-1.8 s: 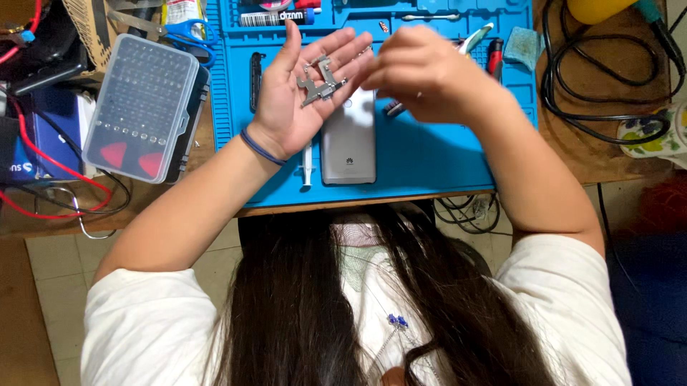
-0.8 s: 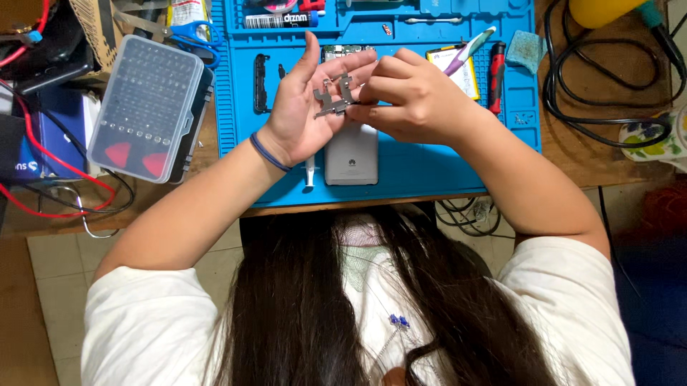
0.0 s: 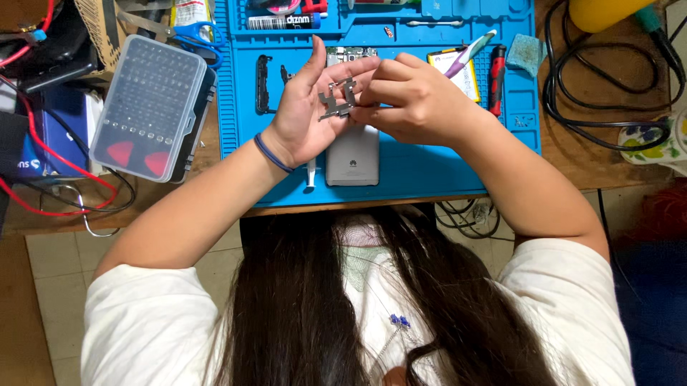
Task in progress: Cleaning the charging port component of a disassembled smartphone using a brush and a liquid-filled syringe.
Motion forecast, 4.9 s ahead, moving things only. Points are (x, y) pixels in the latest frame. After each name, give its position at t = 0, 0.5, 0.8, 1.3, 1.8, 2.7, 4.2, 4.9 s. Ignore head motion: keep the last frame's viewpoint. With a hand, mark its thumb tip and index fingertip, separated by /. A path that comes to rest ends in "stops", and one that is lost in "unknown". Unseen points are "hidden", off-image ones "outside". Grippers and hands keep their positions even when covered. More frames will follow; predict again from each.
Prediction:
metal charging port component: (338, 101) (340, 103) (339, 101) (340, 100) (335, 98) (272, 44) (314, 73) (340, 102)
purple and white toothbrush: (453, 70) (453, 70) (453, 70) (438, 84) (429, 63) (441, 82) stops
clear plastic syringe: (311, 169) (311, 169) (311, 169) (311, 169) (311, 169) (311, 169) (439, 34) (442, 61)
left hand: (319, 43)/(382, 58) (351, 68)/(382, 62) (338, 58)/(378, 59) (329, 51)/(386, 59) (317, 39)/(380, 53) outside (268, 12)/(342, 12) (296, 34)/(383, 58)
right hand: (354, 113)/(357, 116) (359, 119)/(366, 117) (383, 108)/(402, 101) (444, 100)/(430, 90) (424, 64)/(422, 63) (331, 168)/(322, 123) (501, 56)/(458, 29) (507, 49)/(468, 52)

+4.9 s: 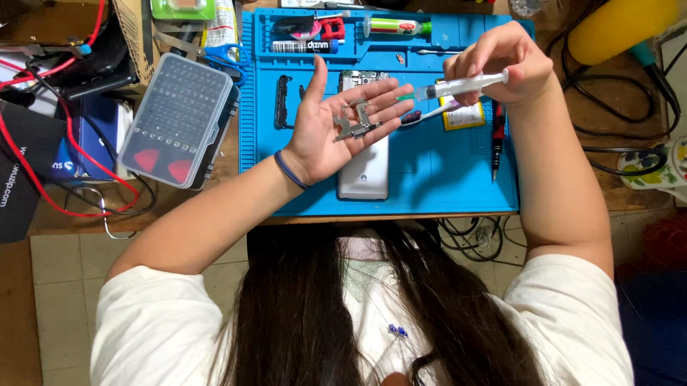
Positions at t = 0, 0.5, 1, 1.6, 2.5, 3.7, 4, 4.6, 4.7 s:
metal charging port component: (355, 121) (357, 128) (358, 128) (357, 129) (356, 129) (354, 125) (340, 108) (266, 51) (270, 52)
clear plastic syringe: (453, 88) (448, 87) (447, 89) (448, 88) (446, 89) (437, 105) (457, 77) (335, 131) (329, 133)
left hand: (320, 60)/(396, 83) (323, 64)/(402, 91) (324, 64)/(402, 92) (323, 65)/(402, 92) (323, 65)/(401, 93) (322, 66)/(400, 89) (293, 50)/(378, 63) (195, 23)/outside (197, 23)/outside
right hand: (511, 79)/(475, 81) (502, 77)/(468, 80) (501, 79)/(466, 82) (503, 78)/(469, 81) (502, 80)/(468, 83) (491, 90)/(458, 93) (520, 85)/(490, 77) (346, 166)/(339, 145) (334, 173)/(329, 145)

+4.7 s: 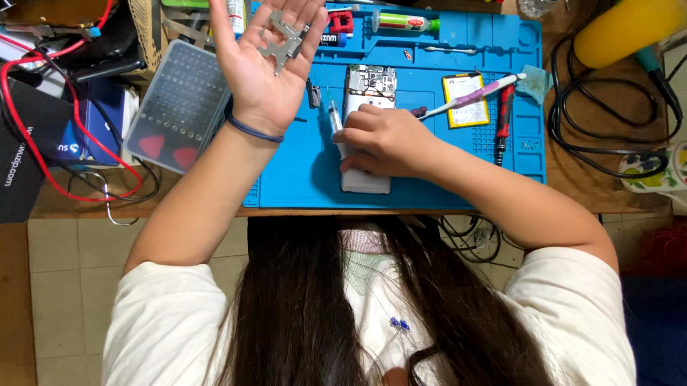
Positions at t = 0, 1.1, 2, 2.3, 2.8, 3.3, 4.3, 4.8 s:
metal charging port component: (282, 42) (294, 49) (295, 52) (313, 61) (326, 73) (336, 86) (349, 101) (350, 109)
purple and white toothbrush: (466, 100) (466, 100) (466, 100) (466, 100) (459, 99) (405, 50) (419, 63) (424, 57)
clear plastic syringe: (337, 127) (344, 141) stops
left hand: (212, 9)/outside outside outside (248, 7)/outside (296, 17)/(356, 18) (310, 28)/(367, 35) (338, 42)/(394, 75) (346, 49)/(400, 87)
right hand: (339, 167)/(336, 139) (578, 314)/(592, 309) (602, 273)/(677, 275) (480, 110)/(480, 89) (458, 114)/(449, 98) (407, 56)/(403, 51) (404, 68)/(398, 73) (408, 67)/(397, 81)

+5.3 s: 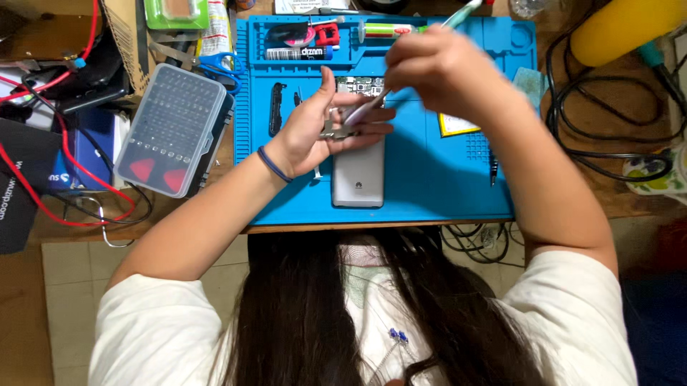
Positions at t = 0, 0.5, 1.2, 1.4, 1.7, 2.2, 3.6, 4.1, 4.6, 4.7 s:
metal charging port component: (337, 125) (344, 134) (343, 134) (343, 133) (340, 130) (343, 132) (350, 138) (349, 142) (356, 141) (354, 145)
purple and white toothbrush: (403, 73) (414, 72) (406, 80) (395, 99) (399, 90) (395, 93) (409, 85) (399, 97) (402, 95) (413, 88)
left hand: (329, 70)/(385, 107) (338, 79)/(390, 118) (341, 79)/(388, 117) (339, 77)/(389, 118) (336, 76)/(386, 116) (340, 77)/(392, 116) (354, 91)/(396, 136) (351, 88)/(393, 129) (355, 91)/(397, 134) (354, 90)/(397, 135)
right hand: (391, 79)/(383, 95) (399, 75)/(393, 92) (397, 82)/(392, 96) (393, 92)/(384, 105) (391, 88)/(384, 99) (392, 88)/(387, 102) (403, 91)/(396, 98) (391, 106)/(392, 119) (396, 100)/(394, 113) (400, 97)/(398, 110)

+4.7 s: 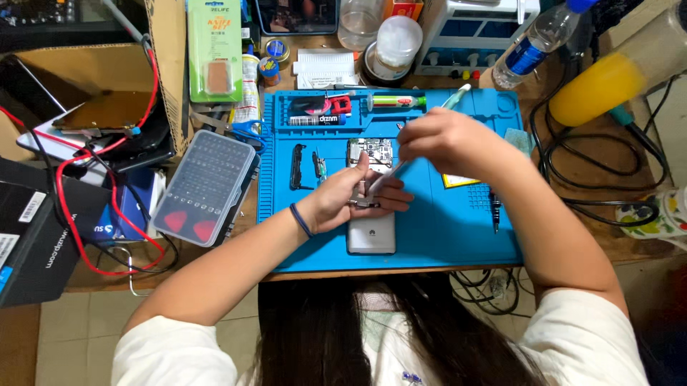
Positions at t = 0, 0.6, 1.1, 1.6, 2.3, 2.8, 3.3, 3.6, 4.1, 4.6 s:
metal charging port component: (364, 196) (366, 196) (336, 160) (332, 161) (330, 158) (325, 154) (345, 157) (354, 155) (355, 167) (357, 176)
purple and white toothbrush: (414, 148) (402, 163) (416, 145) (405, 147) (396, 181) (385, 158) (396, 151) (403, 143) (394, 158) (406, 144)
left hand: (364, 149)/(402, 187) (367, 148)/(403, 183) (309, 119)/(371, 127) (302, 117)/(366, 117) (302, 117)/(363, 115) (297, 115)/(361, 111) (330, 133)/(369, 121) (346, 142)/(374, 133) (347, 144)/(378, 143) (320, 135)/(390, 151)
right hand: (403, 155)/(402, 166) (396, 164)/(399, 177) (414, 149)/(411, 146) (406, 151)/(395, 150) (388, 185)/(380, 191) (381, 167)/(376, 162) (386, 150)/(383, 153) (397, 141)/(389, 151) (395, 150)/(380, 164) (401, 140)/(392, 148)

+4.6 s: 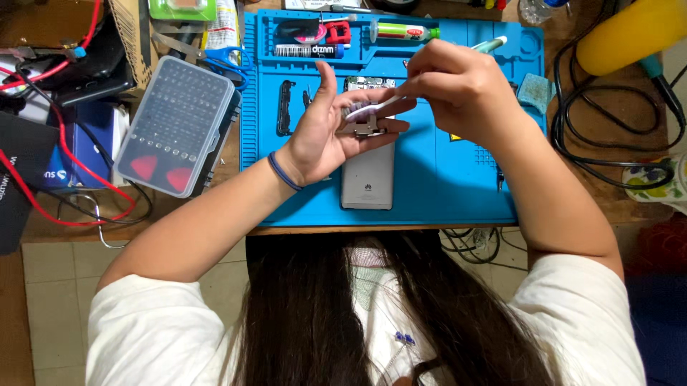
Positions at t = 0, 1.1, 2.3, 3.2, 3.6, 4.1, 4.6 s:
metal charging port component: (363, 122) (356, 115) (362, 125) (363, 134) (362, 129) (369, 140) (364, 138)
purple and white toothbrush: (421, 86) (444, 64) (434, 83) (438, 74) (440, 72) (435, 87) (437, 88)
left hand: (321, 66)/(402, 93) (333, 69)/(392, 94) (345, 77)/(398, 107) (354, 86)/(402, 115) (354, 86)/(400, 114) (362, 93)/(405, 126) (358, 90)/(399, 124)
right hand: (415, 80)/(404, 90) (435, 60)/(427, 70) (431, 83)/(424, 91) (431, 75)/(418, 93) (433, 77)/(422, 88) (423, 91)/(414, 101) (421, 92)/(420, 103)

